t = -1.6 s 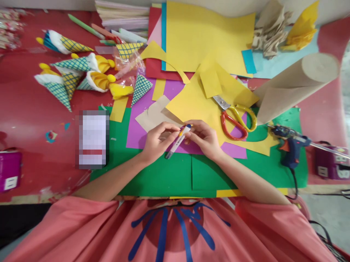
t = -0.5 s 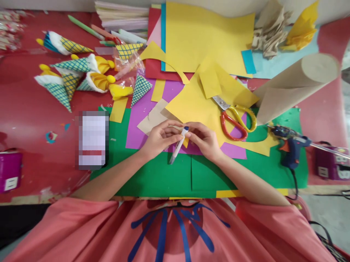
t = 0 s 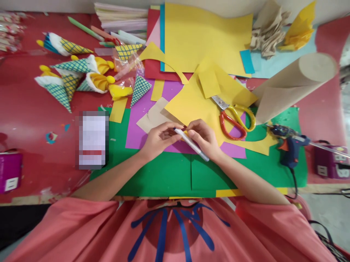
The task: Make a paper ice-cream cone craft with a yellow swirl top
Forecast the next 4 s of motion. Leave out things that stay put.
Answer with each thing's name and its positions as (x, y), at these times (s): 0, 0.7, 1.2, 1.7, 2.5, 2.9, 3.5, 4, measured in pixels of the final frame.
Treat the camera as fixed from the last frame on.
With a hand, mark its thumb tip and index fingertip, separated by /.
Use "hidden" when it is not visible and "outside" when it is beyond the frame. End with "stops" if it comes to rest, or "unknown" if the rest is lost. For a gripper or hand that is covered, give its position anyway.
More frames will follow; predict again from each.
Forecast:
white marker with dark blue cap: (191, 143) (184, 134) (185, 137) (185, 137) (184, 136) (183, 137) stops
small yellow paper piece for a cone: (186, 133) (183, 129) (184, 132) (182, 131) (180, 132) stops
left hand: (183, 138)/(182, 128) (180, 134)/(175, 129) (178, 137)/(177, 133) (177, 135)/(176, 132) (176, 134)/(178, 129) (176, 134)/(179, 132) stops
right hand: (187, 132)/(188, 129) (184, 135)/(181, 131) (186, 136)/(182, 133) (186, 134)/(183, 134) (182, 140)/(180, 134) (182, 138)/(180, 136) (182, 140)/(181, 138) (181, 141)/(183, 137)

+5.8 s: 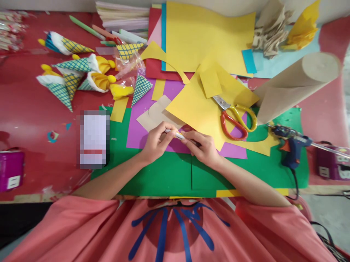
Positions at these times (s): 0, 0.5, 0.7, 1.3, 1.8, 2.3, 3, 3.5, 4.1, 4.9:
white marker with dark blue cap: (183, 138) (182, 138) (182, 138) (182, 139) (182, 137) (208, 115) (204, 113) stops
small yellow paper piece for a cone: (176, 132) (175, 132) (175, 132) (178, 135) (181, 134) (176, 127) (184, 135) (182, 137) (181, 138) (180, 132)
left hand: (175, 133)/(174, 133) (174, 132)/(172, 133) (174, 131)/(171, 133) (175, 132)/(172, 135) (174, 132)/(175, 131) (170, 126)/(172, 117) (181, 138)/(181, 129) (180, 137)/(180, 137) (181, 137)/(180, 135) (178, 136)/(177, 128)
right hand: (183, 142)/(180, 139) (183, 142)/(179, 139) (182, 142)/(179, 140) (182, 143)/(179, 143) (181, 142)/(180, 135) (210, 123)/(209, 114) (187, 136)/(185, 136) (184, 137)/(183, 138) (184, 138)/(184, 138) (187, 133)/(186, 131)

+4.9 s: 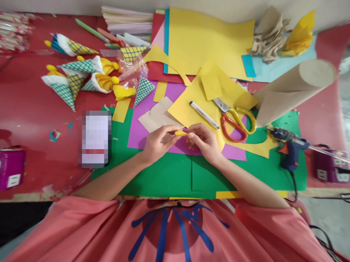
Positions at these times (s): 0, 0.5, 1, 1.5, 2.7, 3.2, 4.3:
left hand: (179, 137)/(178, 129) (180, 139)/(183, 133) (180, 138)/(182, 135) (179, 137)/(181, 137) (178, 138)/(179, 136) (180, 140)/(180, 139) (177, 138)/(176, 128)
right hand: (188, 134)/(187, 133) (187, 137)/(187, 133) (187, 138)/(187, 133) (187, 137)/(187, 134) (189, 137)/(188, 136) (184, 141)/(184, 137) (189, 137)/(187, 132)

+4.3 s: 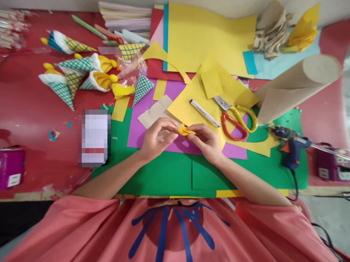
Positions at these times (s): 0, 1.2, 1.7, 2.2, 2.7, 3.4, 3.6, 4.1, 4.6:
small yellow paper piece for a cone: (185, 130) (182, 133) (185, 131) (183, 136) (184, 132) (183, 137) stops
left hand: (177, 137)/(176, 127) (180, 138)/(178, 130) (180, 140)/(180, 136) (181, 145)/(179, 134) (181, 139)/(181, 137) (181, 142)/(181, 141) (181, 141)/(183, 138) (180, 140)/(183, 138) (176, 138)/(181, 127)
right hand: (189, 136)/(187, 131) (188, 136)/(187, 131) (192, 130)/(188, 132) (190, 134)/(186, 136) (190, 134)/(187, 136) (186, 136)/(187, 141) (186, 137)/(188, 141) (186, 143)/(185, 142) (189, 135)/(189, 132)

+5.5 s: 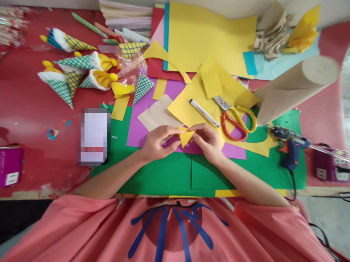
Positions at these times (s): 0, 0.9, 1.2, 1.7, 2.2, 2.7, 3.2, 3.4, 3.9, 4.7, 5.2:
small yellow paper piece for a cone: (185, 136) (181, 133) (182, 132) (178, 131) (181, 132) (181, 132) (183, 132) (183, 130) (178, 131) (182, 133) (182, 135)
left hand: (178, 141)/(182, 133) (179, 137)/(177, 136) (180, 138)/(179, 136) (180, 138)/(173, 132) (179, 137)/(173, 131) (178, 139)/(172, 133) (178, 139)/(178, 141) (174, 137)/(175, 138) (178, 134)/(177, 132) (180, 142)/(182, 128) (176, 140)/(180, 133)
right hand: (191, 134)/(189, 131) (187, 137)/(189, 133) (189, 137)/(189, 135) (185, 142)/(183, 141) (187, 142)/(185, 141) (187, 141)/(187, 136) (192, 130)/(192, 129) (192, 130)/(192, 128) (189, 133)/(187, 130) (190, 133)/(189, 131) (190, 135)/(189, 134)

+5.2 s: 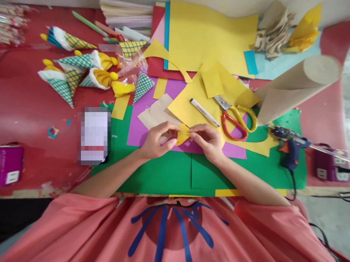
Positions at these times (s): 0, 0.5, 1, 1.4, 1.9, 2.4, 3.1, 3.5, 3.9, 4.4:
left hand: (176, 139)/(180, 132) (178, 139)/(178, 142) (176, 132)/(174, 135) (174, 128)/(172, 131) (175, 126)/(171, 130) (172, 127)/(171, 115) (179, 135)/(184, 128) (179, 134)/(183, 126) (180, 140)/(180, 134) (179, 135)/(179, 136)
right hand: (191, 135)/(190, 133) (191, 134)/(189, 131) (187, 138)/(185, 133) (183, 144)/(183, 137) (186, 141)/(186, 138) (186, 137)/(186, 133) (188, 136)/(187, 134) (189, 135)/(188, 129) (191, 132)/(191, 130) (190, 131)/(191, 127)

